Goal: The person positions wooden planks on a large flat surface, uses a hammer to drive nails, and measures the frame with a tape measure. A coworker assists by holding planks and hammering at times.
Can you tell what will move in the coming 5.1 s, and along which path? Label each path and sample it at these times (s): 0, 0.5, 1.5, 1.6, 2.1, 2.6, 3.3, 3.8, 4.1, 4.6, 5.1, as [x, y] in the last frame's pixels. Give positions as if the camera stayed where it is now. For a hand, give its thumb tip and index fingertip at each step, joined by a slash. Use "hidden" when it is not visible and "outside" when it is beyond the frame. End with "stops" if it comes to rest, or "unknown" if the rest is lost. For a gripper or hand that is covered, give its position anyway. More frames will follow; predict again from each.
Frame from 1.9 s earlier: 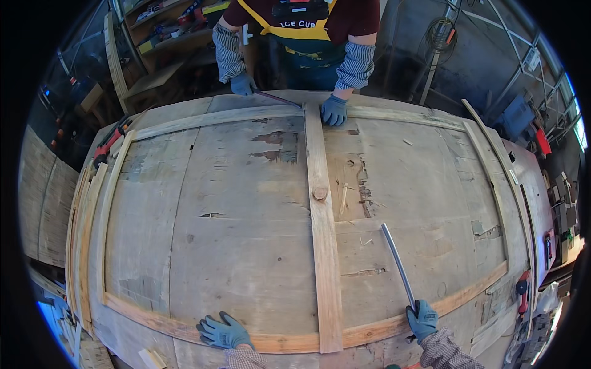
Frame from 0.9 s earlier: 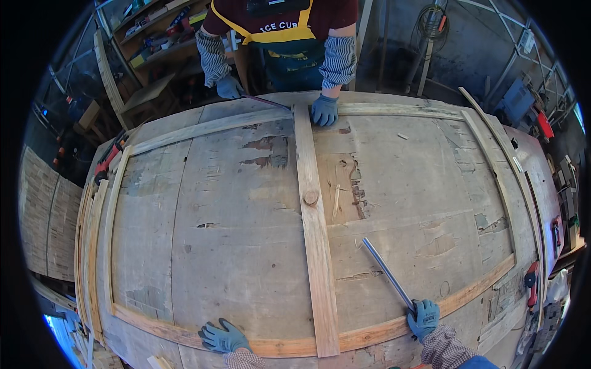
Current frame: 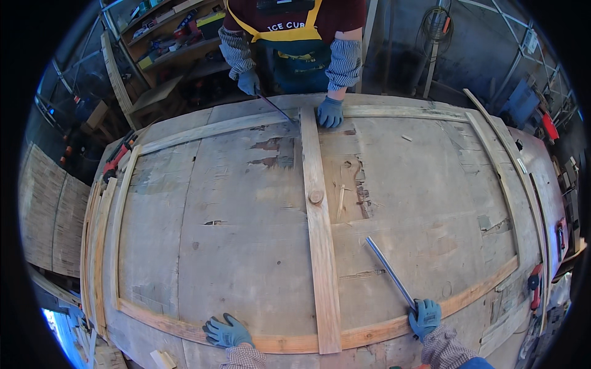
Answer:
claw hammer with long metal handle: [396, 281] [390, 285] stops
red pry bar: [275, 107] [275, 107] [275, 107] [275, 107] [275, 107] [275, 107] [275, 107] [275, 107] [275, 107] [275, 107] [265, 161]
left hand: [225, 318]/[212, 320] [281, 179]/[260, 170] [313, 174]/[285, 162] [314, 173]/[287, 160] [294, 151]/[282, 148] [299, 159]/[294, 155] [300, 162]/[294, 160] [302, 164]/[293, 164] [301, 166]/[292, 164] [304, 167]/[288, 167] [285, 145]/[295, 146]

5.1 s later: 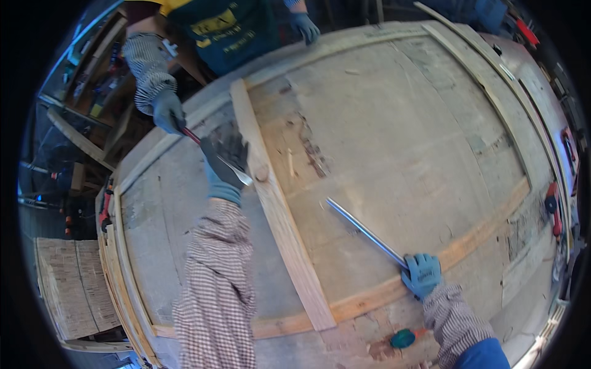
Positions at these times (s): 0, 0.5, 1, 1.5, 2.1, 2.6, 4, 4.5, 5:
claw hammer with long metal handle: [379, 242] [389, 252] [497, 279] [479, 298] [475, 296] [471, 297] [477, 340] [474, 343] [501, 334]
red pry bar: [212, 154] [312, 322] [425, 327] [418, 320] [407, 313] [408, 313] [451, 333] [448, 332] [444, 326]
left hand: [206, 139]/[220, 133] [298, 318]/[300, 307] [385, 326]/[390, 320] [380, 311]/[387, 309] [372, 309]/[378, 305] [420, 305]/[418, 296] [404, 304]/[407, 296] [402, 306]/[406, 297] [399, 304]/[402, 297]
right hand: [404, 274]/[406, 258] [400, 264]/[404, 252] [477, 270]/[473, 267] [460, 309]/[455, 292] [461, 298]/[459, 283] [450, 294]/[446, 288] [459, 328]/[453, 318] [468, 330]/[457, 324] [492, 319]/[481, 315]

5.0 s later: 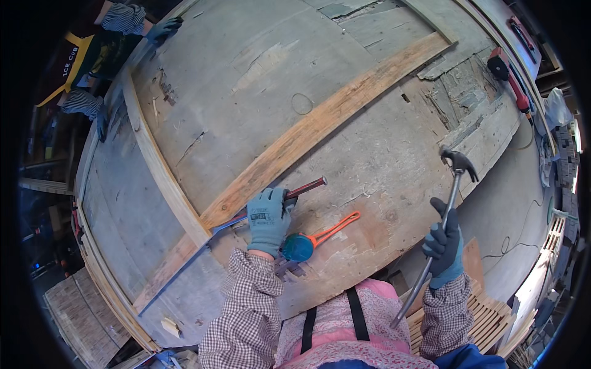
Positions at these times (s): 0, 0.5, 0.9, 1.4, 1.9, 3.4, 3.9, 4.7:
claw hammer with long metal handle: [443, 231] [373, 231] [368, 223] [345, 190] [264, 171] stops
red pry bar: [271, 203] [271, 197] [271, 200] [270, 202] [276, 207] [281, 221] [279, 217] [286, 224]
left hand: [288, 204]/[285, 193] [289, 199]/[285, 188] [294, 197]/[289, 186] [292, 201]/[285, 186] [183, 229]/[167, 222] [188, 225]/[175, 211] stops
right hand: [441, 212]/[420, 208] [387, 216]/[368, 229] [394, 204]/[377, 219] [363, 188]/[355, 153] [315, 197]/[320, 183] [311, 221]/[330, 211] [312, 215]/[327, 208] [326, 225]/[333, 213]

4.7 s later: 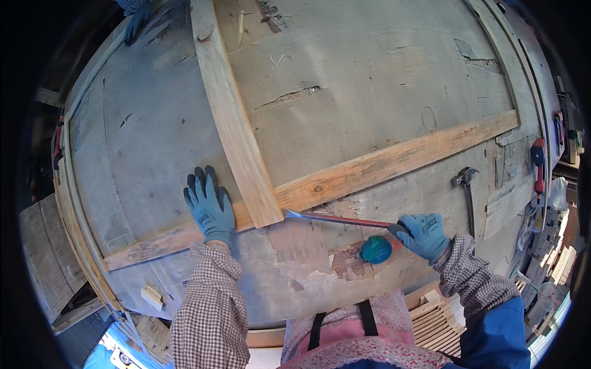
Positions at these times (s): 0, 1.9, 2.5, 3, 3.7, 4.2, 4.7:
claw hammer with long metal handle: [470, 208] [470, 208] [470, 208] [470, 208] [481, 213] [488, 238] [489, 238]
red pry bar: [351, 220] [350, 230] [364, 230] [360, 207] [364, 186] stops
left hand: [222, 192]/[210, 168] [210, 190]/[200, 174] [370, 239]/[378, 215] [363, 216]/[368, 196] [374, 194]/[380, 178] [377, 187]/[379, 175] [375, 183]/[380, 170]
right hand: [396, 233]/[403, 224] [382, 243]/[384, 230] [414, 246]/[416, 233] [418, 219]/[418, 206] [460, 207]/[470, 199] [457, 219]/[446, 220] [455, 221]/[449, 210]

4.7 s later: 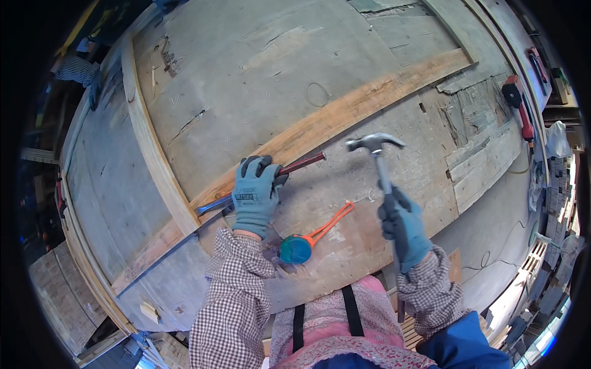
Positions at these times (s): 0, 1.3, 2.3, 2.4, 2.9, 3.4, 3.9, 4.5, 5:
claw hammer with long metal handle: [392, 212] [410, 163] [405, 161] stops
red pry bar: [263, 181] [255, 185] [261, 201] [267, 200] [271, 197] [271, 206] [264, 214] [262, 212] [274, 218]
left hand: [277, 178]/[276, 165] [275, 183]/[268, 164] [171, 211]/[157, 202] stops
right hand: [386, 197]/[380, 186] [417, 162]/[415, 135] [298, 195]/[314, 188] [305, 192]/[319, 185] [308, 189]/[319, 179] [310, 207]/[322, 197] [302, 221]/[319, 215] [301, 213]/[312, 206] [313, 213]/[319, 207]

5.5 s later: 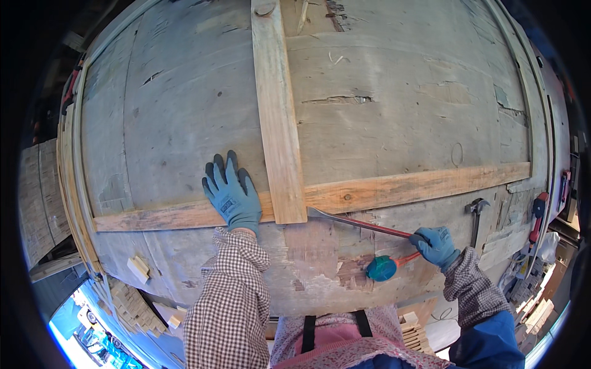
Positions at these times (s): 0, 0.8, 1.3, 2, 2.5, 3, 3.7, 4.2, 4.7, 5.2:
red pry bar: [369, 226] [369, 223] [368, 223] [366, 231] [367, 250] [351, 257] [392, 43] outside stops
wide wooden plank with a knot: [271, 57] [271, 57] [271, 57] [271, 57] [271, 57] [271, 57] [271, 57] [277, 51] [287, 48] [326, 49]
left hand: [241, 172]/[229, 153] [243, 173]/[231, 154] [243, 174]/[231, 154] [243, 174]/[231, 154] [244, 184]/[232, 165] [249, 172]/[238, 154] [249, 178]/[239, 159] [250, 181]/[239, 161] stops
right hand: [412, 242]/[414, 239] [412, 237]/[412, 234] [411, 232]/[412, 231] [406, 243]/[412, 242] [416, 278]/[424, 275] [382, 280]/[386, 278] [434, 83]/[428, 87] [264, 182]/[312, 136] [287, 185]/[333, 128] [355, 171]/[385, 115]

